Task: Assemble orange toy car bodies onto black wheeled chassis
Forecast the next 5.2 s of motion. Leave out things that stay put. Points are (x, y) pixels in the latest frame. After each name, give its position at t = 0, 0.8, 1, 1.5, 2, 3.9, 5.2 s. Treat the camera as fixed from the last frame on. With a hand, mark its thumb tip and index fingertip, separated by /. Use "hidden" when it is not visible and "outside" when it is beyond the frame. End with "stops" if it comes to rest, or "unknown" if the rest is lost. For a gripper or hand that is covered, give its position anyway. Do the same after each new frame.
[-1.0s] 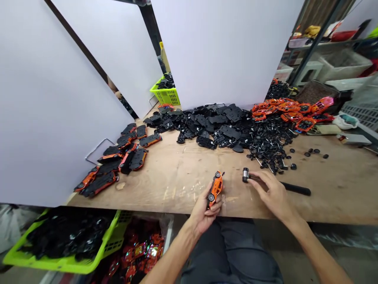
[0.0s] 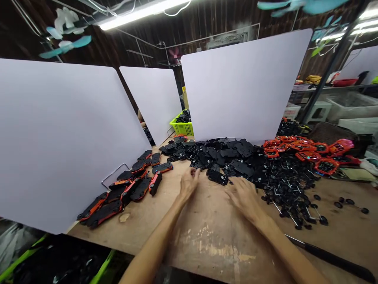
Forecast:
black toy car chassis: (196, 167) (235, 218) (233, 226) (237, 229) (237, 233) hidden (230, 241)
orange toy car body: hidden hidden hidden hidden hidden outside (230, 235)
left hand: (197, 170)/(196, 172) (224, 212)/(222, 211) (223, 219)/(220, 217) (232, 221)/(226, 217) (232, 224)/(224, 225) unknown
right hand: (230, 190)/(229, 181) (265, 185)/(265, 189) (280, 189)/(280, 193) (283, 197)/(286, 197) (295, 182)/(298, 186) outside (234, 251)/(226, 229)

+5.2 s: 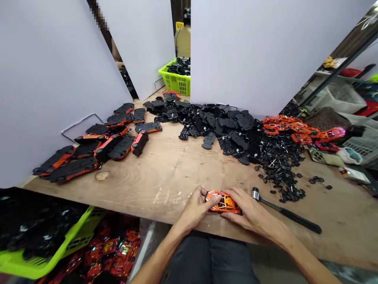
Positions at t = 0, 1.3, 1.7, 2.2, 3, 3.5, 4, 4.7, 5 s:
small mallet with black grip: (283, 211) (283, 211) (283, 211) (283, 211) (283, 211) (282, 223) (265, 224) (277, 225) (277, 215)
black toy car chassis: (222, 206) (235, 205) (233, 208) (225, 203) (241, 208) (221, 241) stops
orange toy car body: (222, 201) (226, 210) (222, 209) (217, 205) (234, 211) (217, 241) (217, 242) (217, 239) (224, 232)
left hand: (220, 195)/(208, 197) (233, 219)/(228, 212) (236, 218)/(232, 207) (229, 207)/(223, 202) (240, 237)/(234, 216) (224, 246)/(232, 242) (219, 244)/(229, 240) (222, 242)/(229, 239) (235, 247)/(231, 231)
right hand: (224, 213)/(218, 196) (233, 210)/(234, 203) (242, 216)/(245, 206) (237, 212)/(231, 206) (238, 212)/(236, 207) (271, 219)/(261, 208) (256, 227)/(236, 213) (261, 218)/(247, 207) (258, 228)/(256, 207)

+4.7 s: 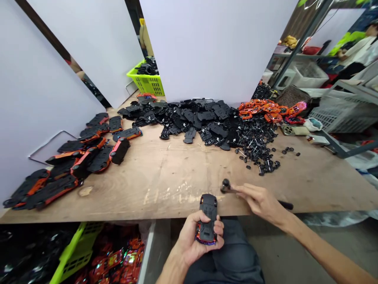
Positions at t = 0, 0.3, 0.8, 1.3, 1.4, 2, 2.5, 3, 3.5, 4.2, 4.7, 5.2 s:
small mallet with black grip: (256, 196) (254, 188) stops
black toy car chassis: (207, 219) (205, 220) (211, 201) (209, 203) (211, 206) (125, 165) (112, 159) stops
orange toy car body: (207, 222) (211, 214) (207, 199) (202, 201) (203, 203) (153, 177) (110, 154) stops
black toy car chassis: hidden hidden hidden hidden hidden hidden (167, 128) (187, 152) (211, 179) (205, 171) (202, 159) (194, 159)
left hand: (208, 221)/(215, 218) (216, 221)/(215, 210) (214, 203)/(217, 192) (206, 203)/(209, 192) (210, 207)/(211, 195) (138, 165)/(129, 157) (167, 130)/(159, 134) unknown
right hand: (240, 194)/(228, 187) (236, 201)/(234, 185) (223, 201)/(225, 192) (226, 202)/(220, 192) (228, 205)/(220, 195) (233, 176)/(230, 170) (256, 154)/(252, 152) (248, 153)/(247, 151) (246, 150)/(243, 153) (202, 178)/(202, 169) (250, 115)/(247, 114) (262, 114)/(262, 116)

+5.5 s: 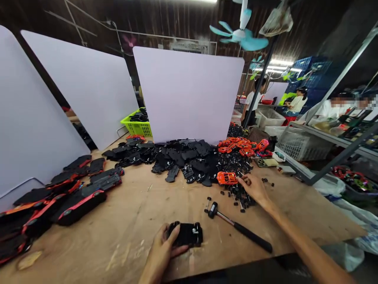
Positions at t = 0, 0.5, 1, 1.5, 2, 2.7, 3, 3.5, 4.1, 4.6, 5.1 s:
black toy car chassis: (184, 234) (186, 232) (182, 235) (180, 236) (181, 238) (198, 241) (206, 239) (203, 236) (198, 238) (195, 235) (192, 242)
orange toy car body: (229, 178) (227, 180) (184, 231) (182, 232) (182, 234) (198, 246) (205, 244) (203, 242) (197, 244) (196, 240) (193, 233)
left hand: (183, 224)/(176, 224) (178, 222)/(177, 229) (178, 224)/(176, 233) (175, 225)/(175, 235) (178, 228)/(175, 233) (196, 254)/(197, 245) (207, 254)/(202, 249) (207, 248)/(201, 239) (203, 254)/(196, 237) (203, 250)/(194, 238) (197, 243)/(189, 230)
right hand: (238, 177)/(241, 178) (222, 192)/(222, 179) (183, 246)/(181, 222) (179, 249)/(179, 223) (185, 250)/(181, 223) (200, 243)/(201, 238) (201, 245)/(202, 238) (205, 246)/(205, 232) (213, 235)/(204, 232) (208, 234)/(205, 229) (210, 240)/(209, 221)

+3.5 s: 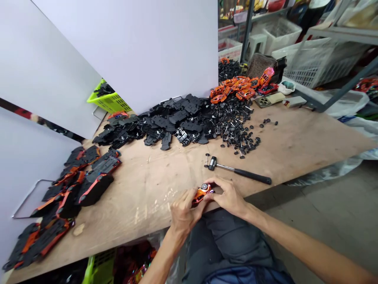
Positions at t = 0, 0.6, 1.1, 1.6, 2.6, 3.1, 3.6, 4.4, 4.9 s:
small mallet with black grip: (239, 171) (239, 171) (239, 171) (239, 171) (239, 171) (241, 171) (236, 196) (229, 189) (243, 172)
black toy car chassis: (202, 189) (197, 191) (194, 190) (188, 197) (188, 194) (196, 224) (192, 230) (191, 229) (200, 240)
orange toy car body: (203, 193) (197, 196) (194, 192) (186, 190) (184, 198) (184, 225) (186, 238) (185, 236) (195, 248)
left hand: (207, 196)/(201, 191) (205, 201)/(195, 192) (204, 199)/(195, 192) (195, 198)/(187, 188) (188, 202)/(193, 196) (205, 231)/(207, 221) (196, 227)/(207, 217) (195, 226)/(206, 217) (206, 231)/(211, 220)
right hand: (205, 196)/(204, 186) (211, 187)/(202, 186) (206, 187)/(202, 185) (206, 194)/(204, 178) (199, 195)/(197, 192) (220, 174)/(223, 169) (224, 203)/(203, 198) (218, 194)/(200, 191) (233, 180)/(224, 172)

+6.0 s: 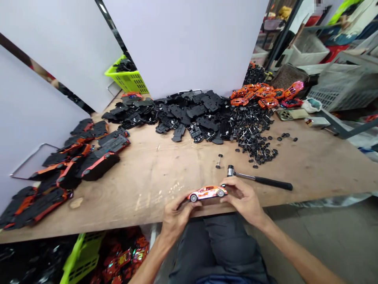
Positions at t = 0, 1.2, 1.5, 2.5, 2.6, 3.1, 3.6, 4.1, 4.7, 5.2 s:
black toy car chassis: (208, 196) (193, 189) (84, 150) stops
orange toy car body: (208, 192) (193, 183) (167, 176) (87, 152) stops
black toy car chassis: (178, 133) (178, 133) (178, 133) (196, 171) (201, 176) (198, 177) (198, 180) (196, 189) stops
orange toy car body: hidden hidden hidden hidden hidden hidden (242, 94) (207, 176) (195, 188) (195, 187)
metal axle with two black wheels: (219, 161) (219, 161) (219, 161) (207, 166) (196, 175) hidden hidden hidden hidden hidden
left hand: (199, 201)/(199, 193) (184, 192)/(180, 189) (80, 146)/(67, 152) (190, 163)/(193, 166) (195, 168)/(200, 169) (194, 171)/(194, 170) (189, 173)/(186, 171) (179, 174)/(192, 183) (189, 180)/(192, 183) (191, 181)/(189, 182)
right hand: (220, 196)/(221, 188) (214, 189)/(213, 175) (239, 169)/(236, 164) (206, 175)/(206, 152) (197, 185)/(195, 161) (232, 129)/(229, 120) (235, 99)/(244, 95) (212, 182)/(207, 167) (202, 197)/(196, 180) (199, 197)/(193, 180)

